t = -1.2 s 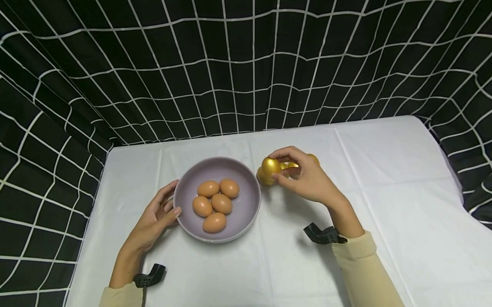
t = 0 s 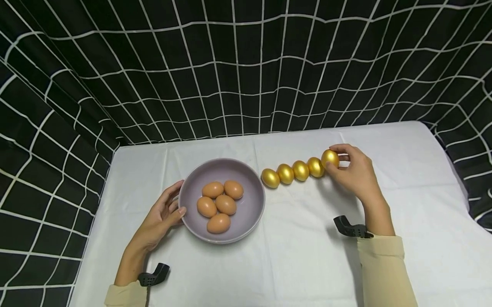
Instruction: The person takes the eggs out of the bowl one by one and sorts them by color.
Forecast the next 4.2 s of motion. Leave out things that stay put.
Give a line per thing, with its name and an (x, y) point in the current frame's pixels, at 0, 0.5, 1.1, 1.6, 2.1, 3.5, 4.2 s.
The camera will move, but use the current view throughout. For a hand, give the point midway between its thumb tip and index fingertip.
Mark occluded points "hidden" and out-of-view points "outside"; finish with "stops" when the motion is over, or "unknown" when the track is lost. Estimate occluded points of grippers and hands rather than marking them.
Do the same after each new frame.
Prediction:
right hand: (332, 156) (334, 160) (332, 161) (333, 161) (306, 161) (237, 185) (236, 190)

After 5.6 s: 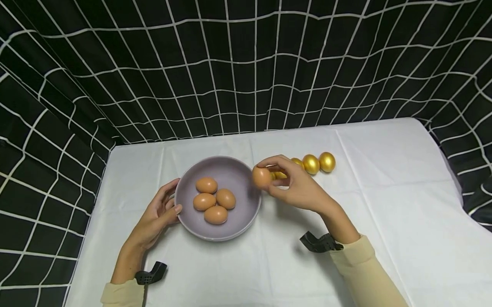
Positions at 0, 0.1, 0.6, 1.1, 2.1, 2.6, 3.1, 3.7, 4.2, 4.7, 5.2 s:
brown egg: (261, 177) (265, 178) (275, 185) (274, 196) stops
brown egg: (226, 199) (226, 199) (226, 199) (226, 199) (226, 199) (226, 199) (226, 199) (221, 199) (220, 200) (223, 193) (233, 186)
right hand: (270, 176) (273, 176) (279, 182) (279, 191) (279, 192) (274, 185) (249, 178) (233, 196) (232, 199) (236, 191) (243, 184)

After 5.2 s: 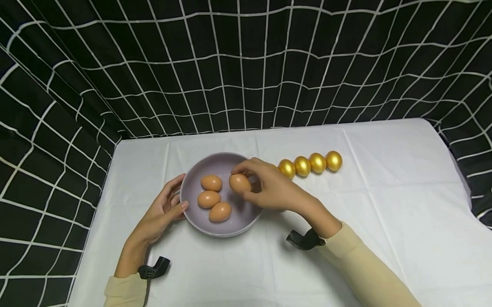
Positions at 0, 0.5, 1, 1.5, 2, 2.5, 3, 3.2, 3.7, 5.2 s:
brown egg: (240, 183) (256, 178) (277, 180) (292, 184) (298, 189) stops
right hand: (249, 182) (266, 176) (283, 177) (298, 179) (302, 182) (301, 186) (300, 186) (301, 185) (301, 179) (237, 172)

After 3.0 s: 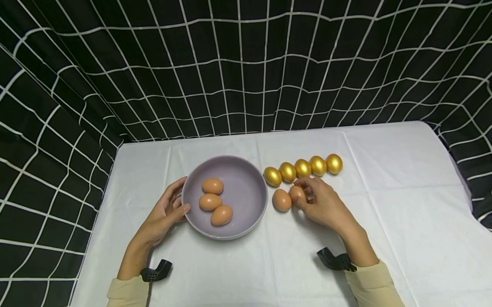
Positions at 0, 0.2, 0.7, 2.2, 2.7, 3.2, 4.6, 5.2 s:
brown egg: (213, 187) (213, 187) (213, 187) (213, 187) (213, 187) (210, 186) (215, 184) (230, 181)
right hand: (301, 188) (302, 187) (302, 182) (238, 174) (224, 177) (217, 183) (226, 185) (240, 181)

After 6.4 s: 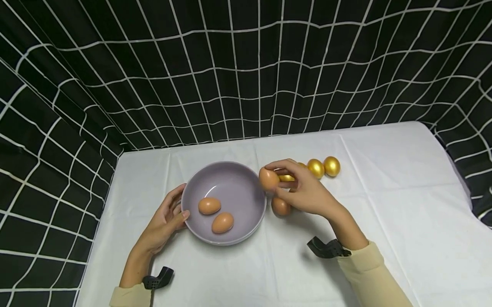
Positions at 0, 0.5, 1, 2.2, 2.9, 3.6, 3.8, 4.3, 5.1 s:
brown egg: (268, 179) (288, 178) (298, 178) (313, 192) stops
right hand: (278, 178) (295, 176) (304, 175) (314, 187) (315, 185) (289, 179) (271, 178) (239, 194) (218, 206)

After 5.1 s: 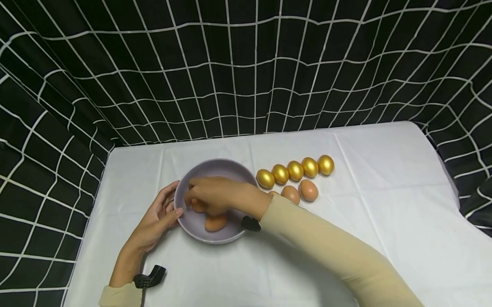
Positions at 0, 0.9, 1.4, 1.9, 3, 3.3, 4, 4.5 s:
brown egg: (199, 204) (201, 201) (207, 197) (223, 187) (268, 178) (283, 173) (320, 173) (323, 181)
right hand: (212, 204) (211, 201) (220, 195) (236, 185) (278, 176) (293, 171) (323, 170) (324, 177)

